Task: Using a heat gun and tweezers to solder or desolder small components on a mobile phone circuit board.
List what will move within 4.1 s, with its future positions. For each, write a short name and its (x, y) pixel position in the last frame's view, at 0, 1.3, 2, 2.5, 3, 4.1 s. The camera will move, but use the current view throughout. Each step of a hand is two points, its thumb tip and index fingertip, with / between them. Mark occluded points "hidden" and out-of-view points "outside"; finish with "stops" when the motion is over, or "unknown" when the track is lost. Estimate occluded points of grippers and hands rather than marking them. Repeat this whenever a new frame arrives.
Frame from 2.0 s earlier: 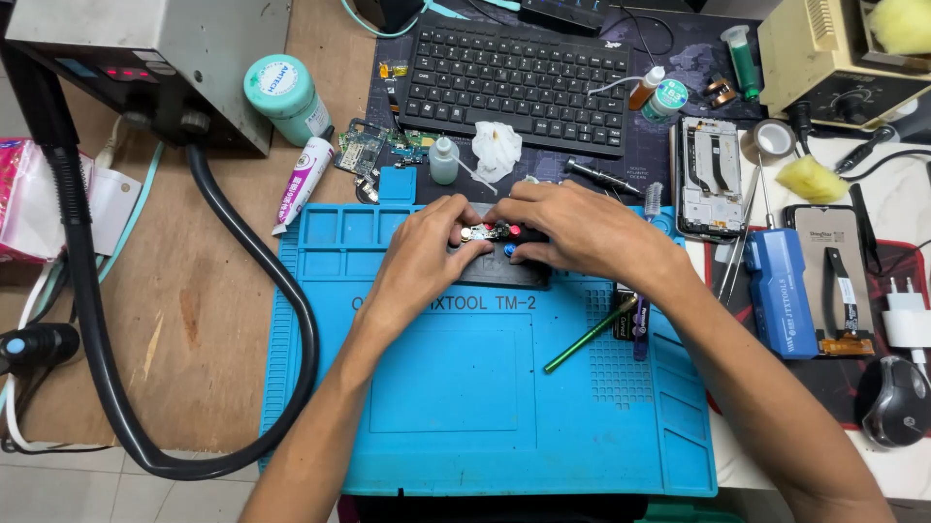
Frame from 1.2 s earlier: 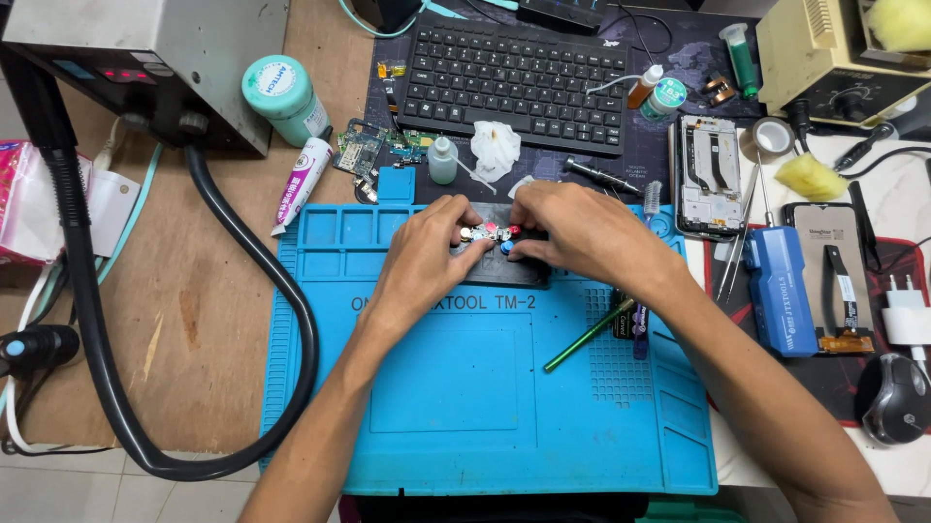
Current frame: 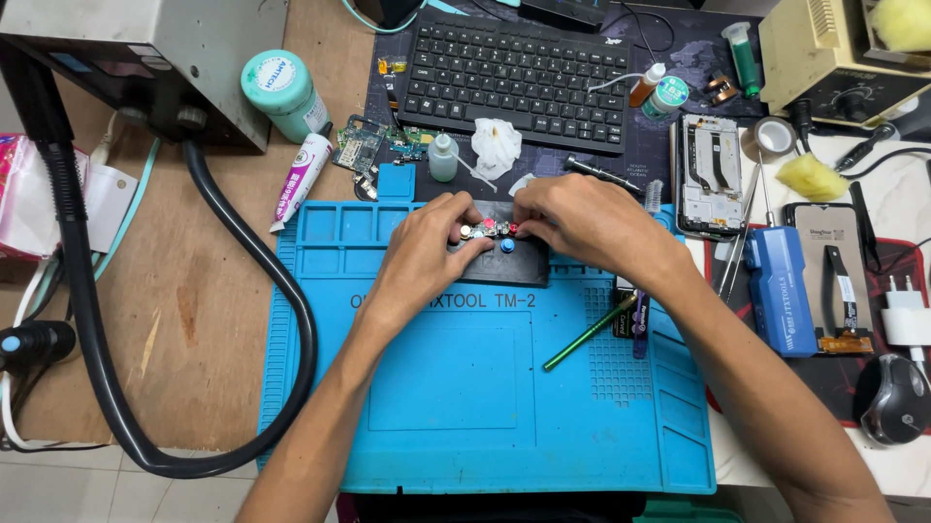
blue magnetic pin: (508, 245) (510, 245) (507, 248) (513, 206) (495, 255) (491, 240)
right hand: (528, 231)/(519, 226) (526, 252)/(509, 242) (521, 252)/(518, 248) (527, 216)/(534, 207) (508, 257)/(507, 249) (497, 248)/(494, 219)

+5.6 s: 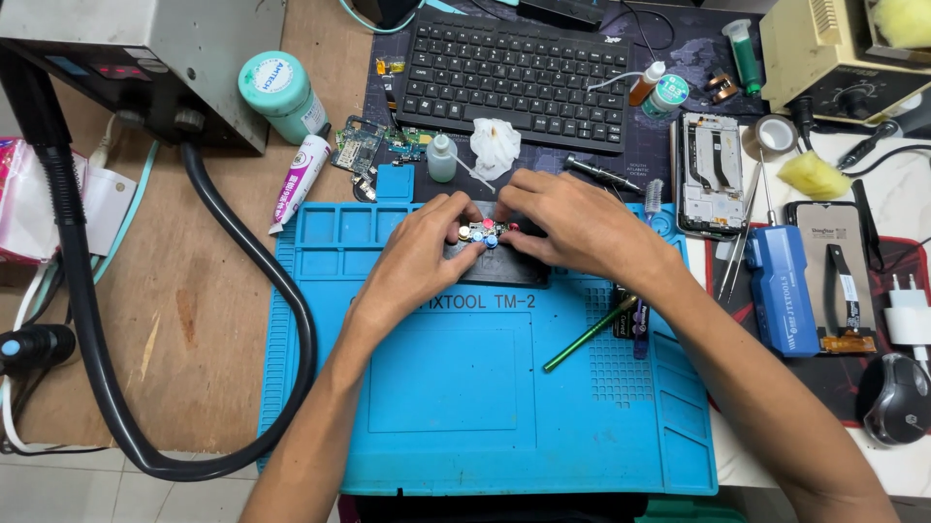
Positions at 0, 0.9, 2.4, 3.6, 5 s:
clear plastic squeeze bottle: (442, 160) (442, 160) (442, 160) (434, 184) (464, 199)
left hand: (477, 250)/(482, 222) (482, 248)/(482, 221) (481, 244)/(483, 221) (457, 194)/(427, 133) (474, 209)/(490, 154)
right hand: (509, 237)/(505, 224) (512, 237)/(504, 222) (517, 237)/(510, 222) (443, 177)/(446, 157) (500, 149)/(487, 142)

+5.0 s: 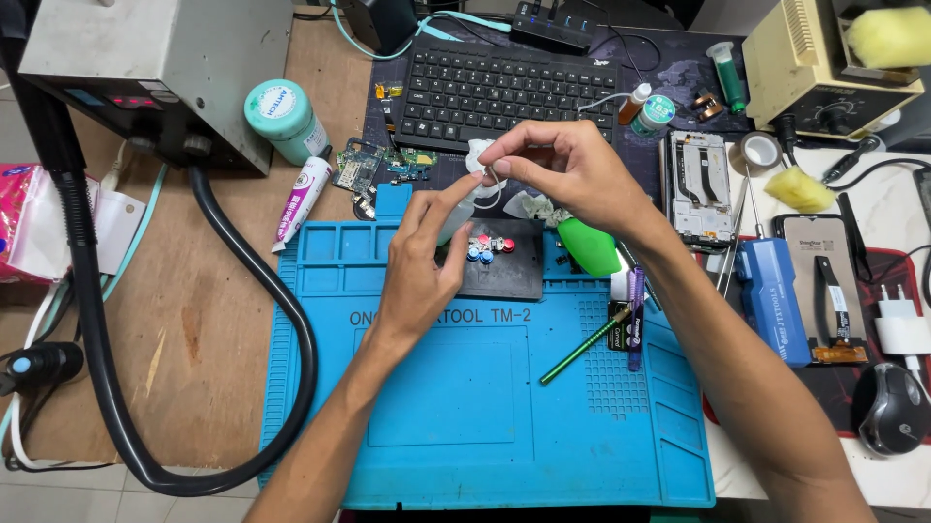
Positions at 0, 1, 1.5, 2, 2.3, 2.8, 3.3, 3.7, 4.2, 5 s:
black rectangular board holder plate: (492, 260) (492, 260) (492, 260) (492, 260) (492, 260) (492, 260) (492, 260) (492, 260) (491, 258) (491, 225)
small phone circuit board: (490, 245) (490, 245) (490, 245) (490, 245) (490, 245) (490, 245) (490, 245) (490, 245) (490, 245) (478, 225)
blue magnetic pin: (486, 257) (486, 257) (486, 257) (486, 257) (486, 257) (486, 257) (486, 257) (486, 257) (486, 257) (487, 230)
clear plastic squeeze bottle: (457, 215) (456, 217) (456, 216) (460, 215) (468, 211) (635, 149) (646, 154) stops
left hand: (467, 225)/(481, 173) (457, 228)/(482, 181) (456, 227)/(482, 181) (466, 225)/(486, 176) (489, 223)/(480, 174) (562, 222)/(562, 184) (533, 196)/(536, 180) (497, 266)/(494, 189) (481, 305)/(486, 207) (520, 255)/(462, 184)
right hand: (490, 167)/(478, 161) (490, 178)/(475, 169) (492, 178)/(480, 156) (484, 179)/(482, 175) (500, 183)/(496, 167) (674, 123)/(665, 130) (653, 127)/(673, 96) (535, 246)/(523, 215) (538, 216)/(525, 206) (512, 216)/(498, 189)

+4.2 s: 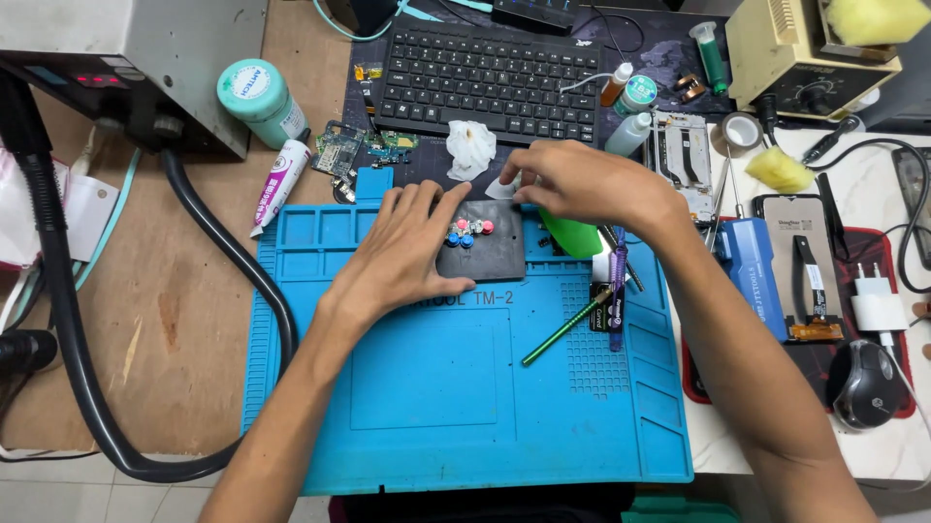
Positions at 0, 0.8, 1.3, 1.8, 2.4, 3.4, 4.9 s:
black rectangular board holder plate: (474, 241) (471, 207) (469, 217) (470, 222) stops
small phone circuit board: (471, 228) (457, 204) (461, 217) (463, 222) hidden hidden (457, 219)
blue magnetic pin: (465, 241) (468, 211) (473, 214) (472, 219) hidden hidden (470, 220)
small amber flux bottle: (615, 84) (615, 84) (615, 84) (615, 84) hidden (613, 86) (492, 175)
left hand: (464, 288)/(468, 189) (500, 234)/(442, 164) (464, 226)/(432, 209) (453, 235)/(425, 217) (517, 158)/(486, 187) (621, 86)/(622, 68) (459, 206)/(439, 154)
right hand: (519, 197)/(507, 187) (492, 196)/(479, 169) (489, 176)/(487, 152) (489, 175)/(485, 159) (570, 101)/(574, 113) (675, 86)/(668, 99) (485, 185)/(474, 173)

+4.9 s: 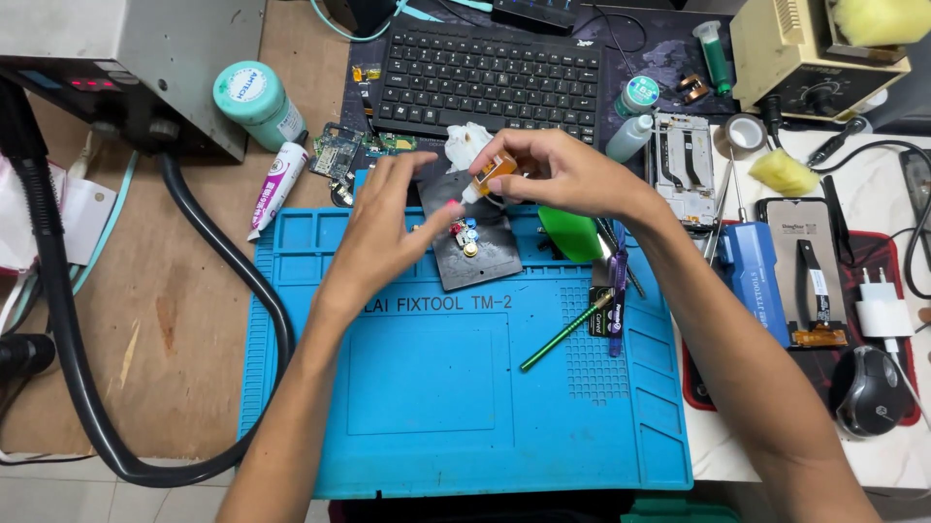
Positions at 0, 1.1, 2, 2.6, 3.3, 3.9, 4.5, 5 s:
small amber flux bottle: (492, 176) (493, 202) (492, 202) (492, 203) (499, 195) (532, 148) (520, 150) (520, 150)
left hand: (459, 208)/(438, 155) (464, 288)/(454, 161) (464, 290)/(453, 163) (464, 289)/(454, 162) (465, 289)/(455, 161) (471, 237)/(440, 160) (421, 193)/(428, 163) (322, 158)/(357, 200)
right hand: (484, 187)/(473, 174) (485, 211)/(477, 193) (480, 210)/(475, 197) (478, 213)/(474, 202) (485, 204)/(476, 187) (519, 160)/(529, 135) (521, 161)/(519, 112) (396, 183)/(427, 208)

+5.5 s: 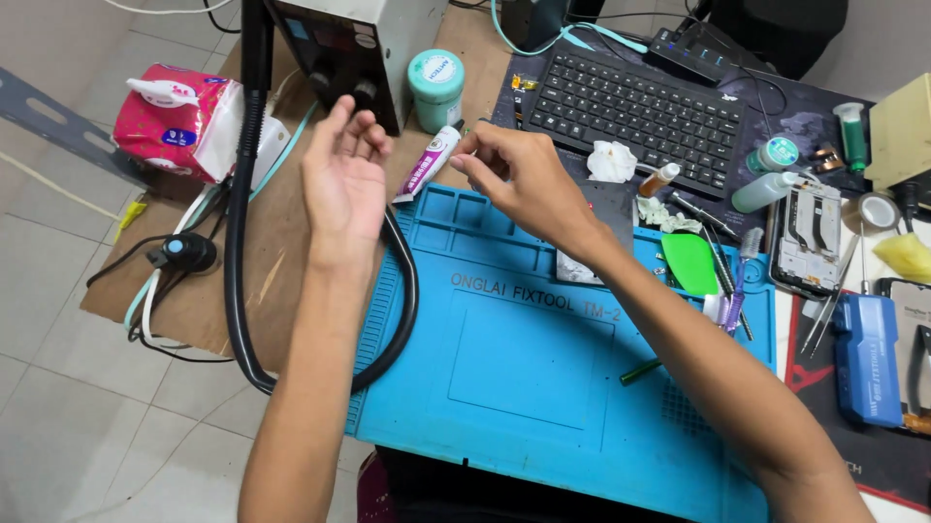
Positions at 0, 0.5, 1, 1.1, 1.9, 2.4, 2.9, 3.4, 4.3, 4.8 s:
black hot air gun with hose: (258, 44) (258, 44) (217, 23) (212, 21) (490, 123) (622, 136) (648, 120) (610, 138) (662, 148) (652, 133)
metal tweezers: (723, 269) (723, 269) (723, 269) (723, 269) hidden hidden hidden hidden (719, 256) (748, 258)
left hand: (342, 107)/(349, 101) (240, 74)/(281, 77) (200, 48)/(237, 25) (188, 45)/(229, 22) (372, 108)/(438, 56) (699, 111)/(650, 151) (725, 76)/(668, 128) (676, 105)/(623, 150) (743, 106)/(674, 153) (735, 107)/(676, 150)
right hand: (457, 161)/(454, 165) (413, 158)/(425, 171) (446, 161)/(453, 175) (456, 160)/(470, 181) (643, 248)/(642, 258) (743, 251)/(734, 252) (751, 247)/(742, 234) (693, 224)/(697, 198) (723, 291)/(728, 276) (741, 261)/(750, 244)

